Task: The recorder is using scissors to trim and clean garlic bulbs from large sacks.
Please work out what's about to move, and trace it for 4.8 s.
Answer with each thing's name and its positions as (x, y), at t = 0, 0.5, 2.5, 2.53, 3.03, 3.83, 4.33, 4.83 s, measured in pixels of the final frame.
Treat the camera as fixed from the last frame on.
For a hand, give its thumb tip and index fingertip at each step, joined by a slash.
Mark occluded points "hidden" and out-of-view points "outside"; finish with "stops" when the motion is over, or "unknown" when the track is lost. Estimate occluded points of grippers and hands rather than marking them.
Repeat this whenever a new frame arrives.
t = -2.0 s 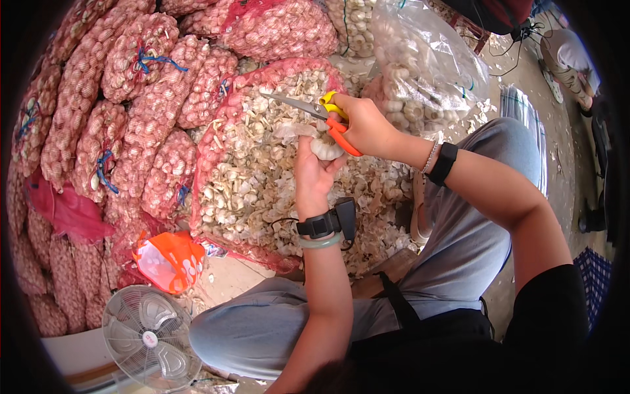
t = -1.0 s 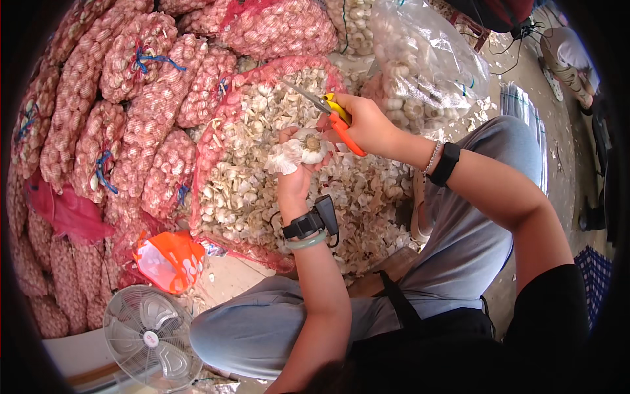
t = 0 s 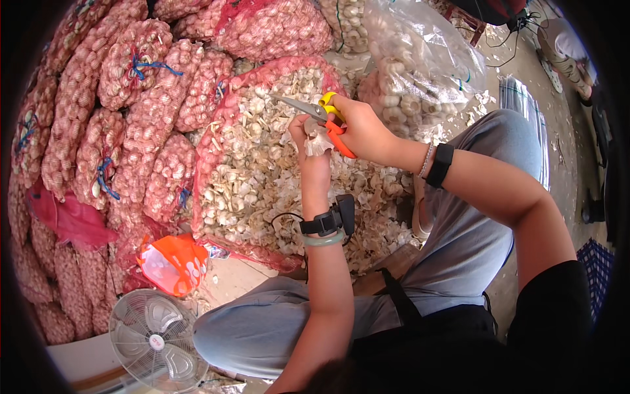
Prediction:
scissors with orange and yellow handles: (326, 116) (336, 95) (338, 133) (339, 133) (347, 124) (340, 130) (338, 132) (336, 136)
white garlic bulb: (316, 134) (324, 121) (288, 138) (289, 138) (286, 139) (285, 146) stops
left hand: (315, 123)/(308, 115) (317, 121)/(310, 111) (278, 137)/(269, 127) (280, 136)/(270, 127) (268, 139)/(273, 125) (265, 148)/(275, 130) stops
right hand: (323, 130)/(328, 117) (328, 114)/(335, 108) (338, 154)/(359, 133) (340, 153)/(360, 132) (344, 146)/(368, 127) (341, 154)/(349, 120) (340, 156)/(346, 121) (337, 157)/(343, 127)

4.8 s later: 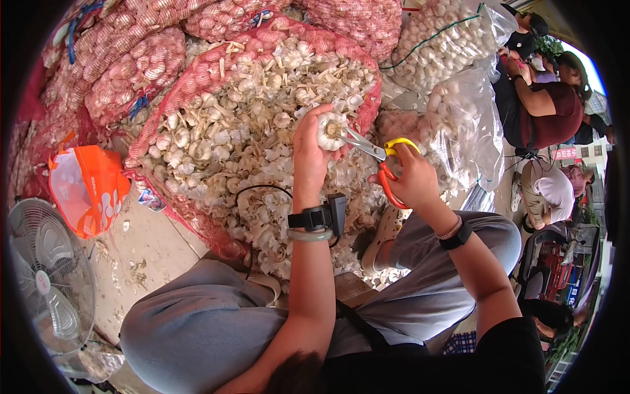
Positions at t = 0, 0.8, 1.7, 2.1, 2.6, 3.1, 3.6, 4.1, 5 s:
scissors with orange and yellow handles: (382, 155) (386, 151) (387, 151) (387, 154) (401, 153) (403, 149) (405, 144) (411, 138) (404, 137)
white garlic bulb: (331, 131) (333, 131) (334, 140) (329, 148) (355, 155) (350, 149) (351, 146) (359, 141) (347, 126)
left hand: (310, 116)/(331, 108) (314, 114)/(335, 108) (321, 120)/(347, 121) (317, 123)/(342, 133) (350, 130)/(370, 148) (342, 125)/(361, 141) (341, 122)/(365, 137) (349, 118)/(372, 130) (333, 110)/(352, 111)
right hand: (373, 174)/(392, 151) (381, 170)/(400, 151) (384, 168)/(403, 148) (388, 167)/(400, 140) (405, 164)/(408, 140) (406, 169)/(414, 145) (409, 160)/(410, 132) (413, 159)/(417, 135) (403, 157)/(413, 138)

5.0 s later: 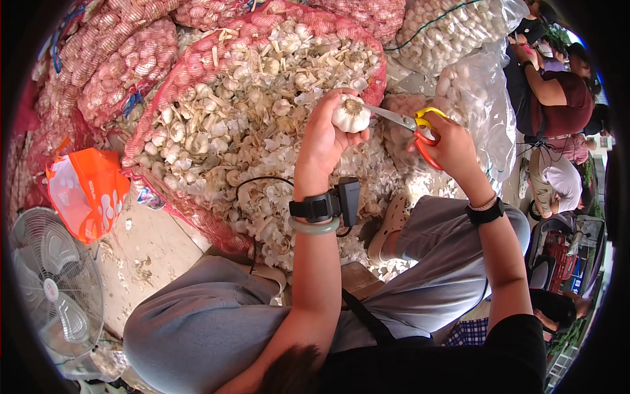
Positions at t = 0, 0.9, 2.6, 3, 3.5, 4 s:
scissors with orange and yellow handles: (412, 124) (427, 113) (410, 124) (413, 123) (435, 111) (459, 112)
white garlic bulb: (350, 113) (357, 108) (350, 114) (347, 109) (392, 117) (417, 122)
left hand: (335, 96)/(356, 96) (356, 111)/(352, 81) (353, 120)/(347, 102) (358, 125)/(344, 97) (387, 128)/(384, 99) (356, 137)/(362, 99)
right hand: (412, 146)/(422, 125) (414, 137)/(432, 119) (411, 143)/(422, 116) (409, 145)/(421, 118) (415, 129)/(409, 123) (424, 134)/(436, 119)

